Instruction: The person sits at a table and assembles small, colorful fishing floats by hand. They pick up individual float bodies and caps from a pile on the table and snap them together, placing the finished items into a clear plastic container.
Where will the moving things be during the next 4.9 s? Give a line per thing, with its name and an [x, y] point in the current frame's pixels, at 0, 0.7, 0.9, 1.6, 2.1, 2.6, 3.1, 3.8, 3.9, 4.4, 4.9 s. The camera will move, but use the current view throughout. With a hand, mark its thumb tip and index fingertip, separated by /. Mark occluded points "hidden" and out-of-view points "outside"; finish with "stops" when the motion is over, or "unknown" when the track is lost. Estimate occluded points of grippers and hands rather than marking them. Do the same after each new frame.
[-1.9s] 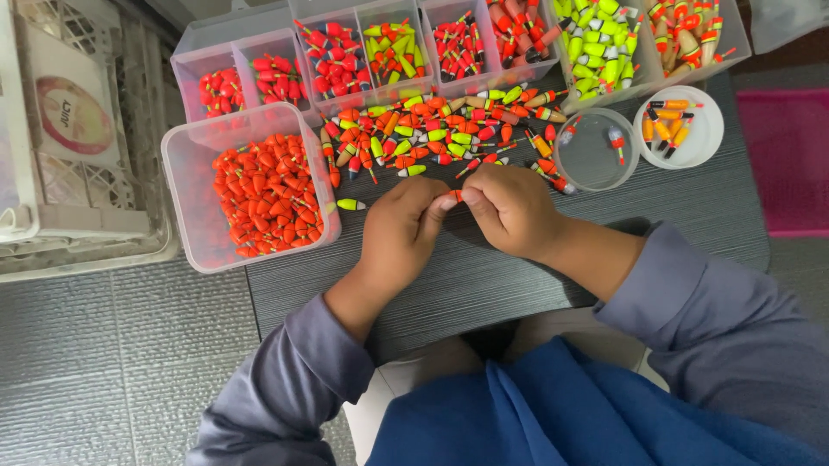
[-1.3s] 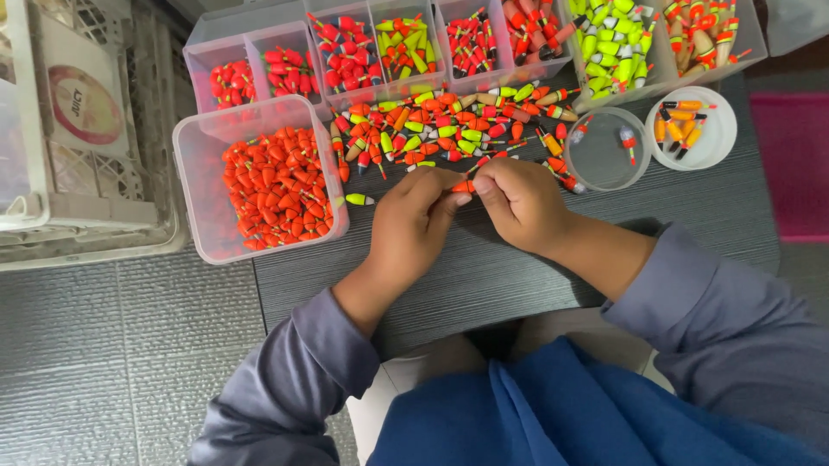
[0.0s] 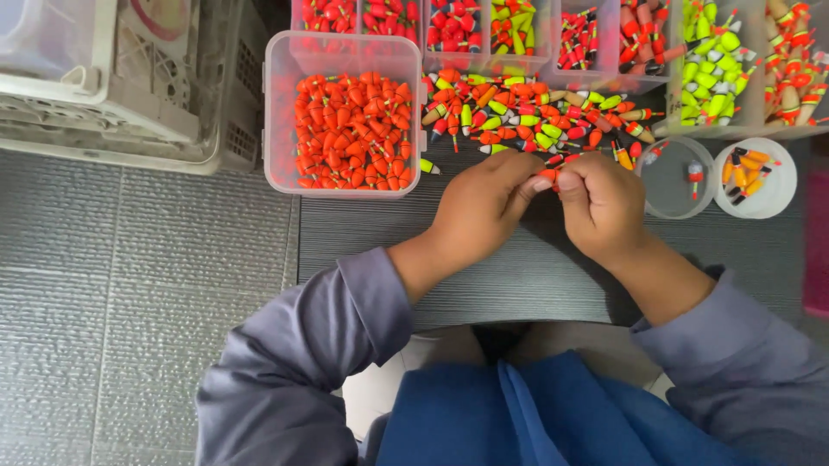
tan fishing float with orange tip: hidden hidden hidden [531, 108] [556, 160] [552, 160] [554, 159] [555, 171] [559, 166] stops
left hand: [545, 178]/[545, 171] [538, 196]/[538, 187] [540, 197]/[537, 188] [545, 176]/[519, 174] [533, 159]/[534, 167] [529, 157]/[531, 163] [529, 153]/[531, 167] [538, 162]/[537, 179] [535, 161]/[536, 177] [531, 156]/[534, 178] [529, 153]/[534, 178]
right hand: [566, 171]/[561, 181] [438, 120]/[432, 95] [452, 99]/[445, 96] [527, 116]/[528, 107] [560, 166]/[560, 145] [553, 165]/[556, 149] [559, 162]/[560, 145] [566, 163]/[560, 158] [562, 169]/[561, 152] [554, 167]/[567, 136] [559, 165]/[565, 145]

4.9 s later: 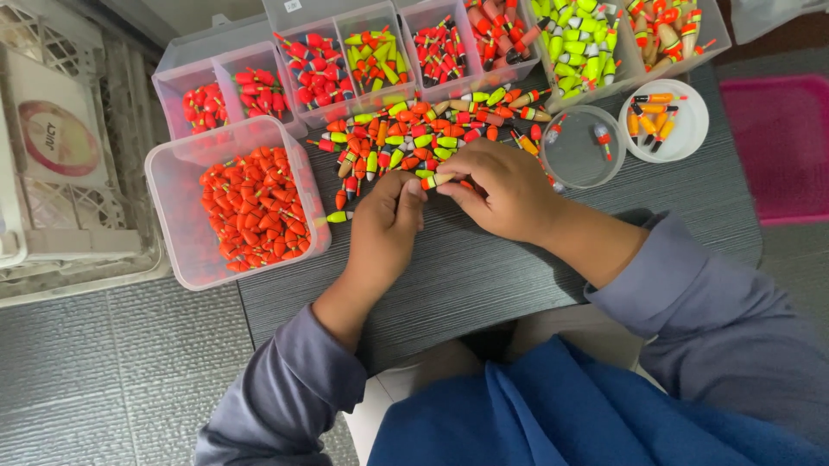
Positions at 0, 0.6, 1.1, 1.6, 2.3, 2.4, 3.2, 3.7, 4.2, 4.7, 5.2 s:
red and black fishing float: hidden hidden hidden hidden [458, 168] [458, 168] [436, 186] stops
left hand: [410, 180]/[427, 199] [413, 183]/[426, 200] [413, 182]/[427, 200] [411, 181]/[426, 200] [422, 186]/[425, 180] [423, 186]/[425, 180] [424, 187]/[428, 183] [424, 191]/[432, 192] stops
right hand: [440, 184]/[436, 165] [439, 185]/[438, 169] [441, 184]/[442, 169] [441, 180]/[437, 168] [604, 43]/[612, 27] [497, 132]/[498, 123] [437, 188]/[431, 177] [433, 191]/[434, 177] [439, 185]/[440, 178] stops

